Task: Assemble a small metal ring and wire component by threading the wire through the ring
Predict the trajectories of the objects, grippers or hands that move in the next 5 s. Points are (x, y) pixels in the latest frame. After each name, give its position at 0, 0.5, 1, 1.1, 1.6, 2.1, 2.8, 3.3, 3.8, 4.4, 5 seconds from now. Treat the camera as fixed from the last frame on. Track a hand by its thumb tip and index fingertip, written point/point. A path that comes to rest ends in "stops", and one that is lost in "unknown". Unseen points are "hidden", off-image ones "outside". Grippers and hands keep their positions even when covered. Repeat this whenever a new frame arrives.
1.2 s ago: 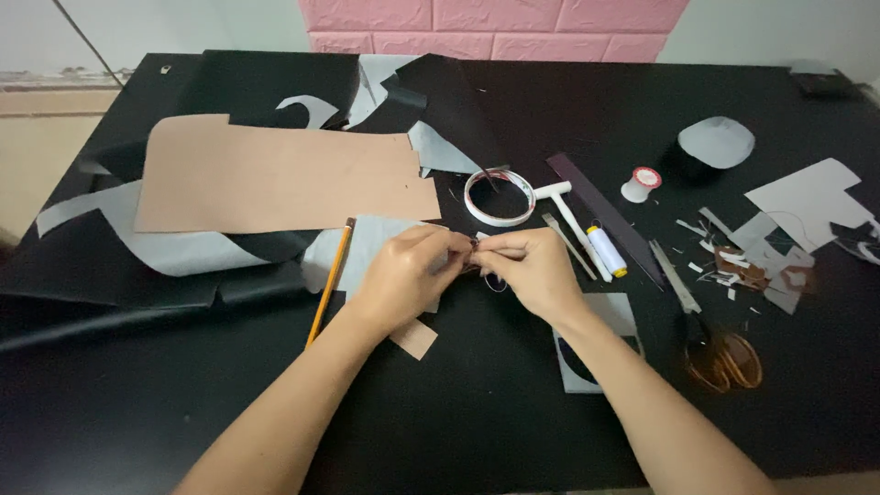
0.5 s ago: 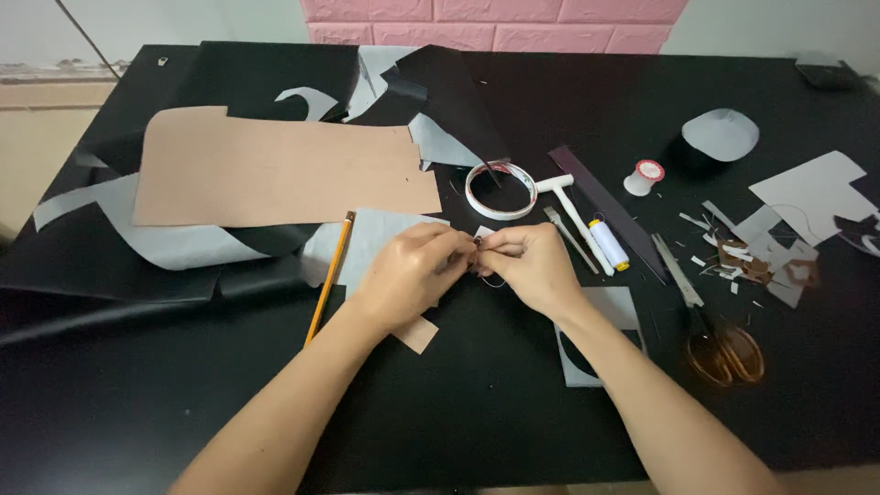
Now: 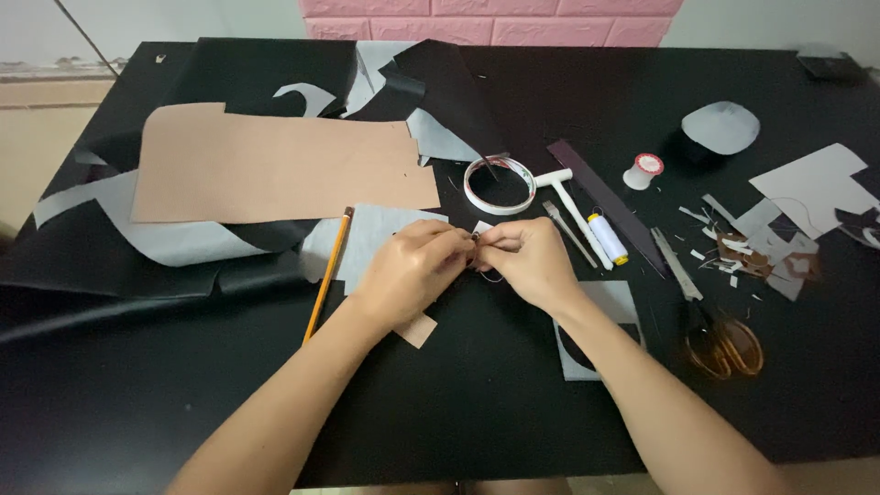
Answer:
small metal key ring with chain and wire: (477, 250) (477, 251) (474, 249) (473, 250) (473, 249) (473, 248) (472, 246) (471, 246) (471, 245) (471, 245) (461, 222)
left hand: (465, 250)/(464, 251) (465, 251)/(463, 254) (461, 250)/(461, 247) (462, 249)/(461, 245) (460, 249)/(461, 245) (461, 248)/(458, 248) (460, 244)/(459, 242) (463, 246)/(462, 242) (461, 247)/(460, 244) (458, 248)/(461, 244) (456, 228)/(456, 221)
right hand: (478, 255)/(468, 243) (477, 256)/(466, 243) (477, 256)/(466, 248) (479, 254)/(466, 249) (477, 254)/(467, 253) (478, 254)/(465, 254) (480, 254)/(469, 255) (479, 253)/(467, 257) (481, 253)/(468, 256) (476, 254)/(467, 254) (477, 234)/(464, 228)

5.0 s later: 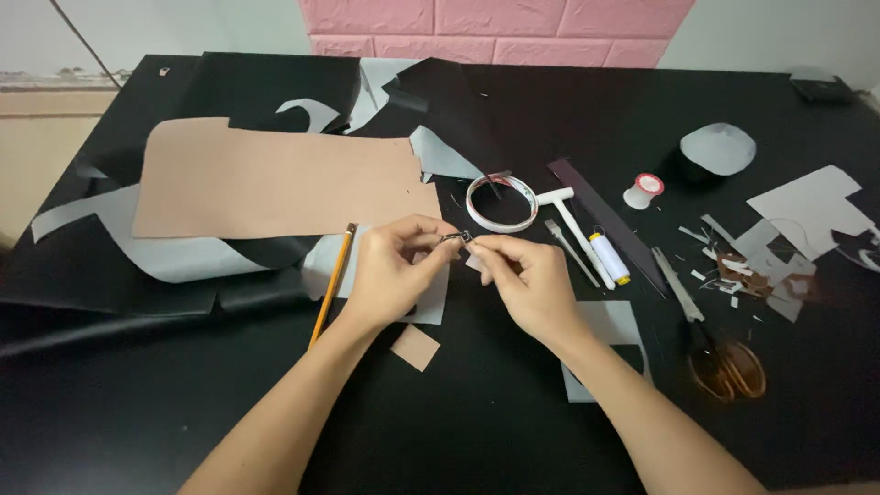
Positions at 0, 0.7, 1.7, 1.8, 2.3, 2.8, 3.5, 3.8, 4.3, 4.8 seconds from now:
small metal key ring with chain and wire: (463, 239) (464, 238) (471, 247) (471, 248) (471, 245) (470, 243) (478, 252) (474, 257) (467, 257) (473, 259)
right hand: (479, 251)/(466, 245) (479, 248)/(461, 244) (480, 249)/(463, 246) (480, 249)/(463, 246) (480, 244)/(461, 243) (483, 245)/(465, 250) (480, 248)/(466, 254) (478, 249)/(463, 255) (474, 253)/(456, 257) (479, 251)/(470, 270)

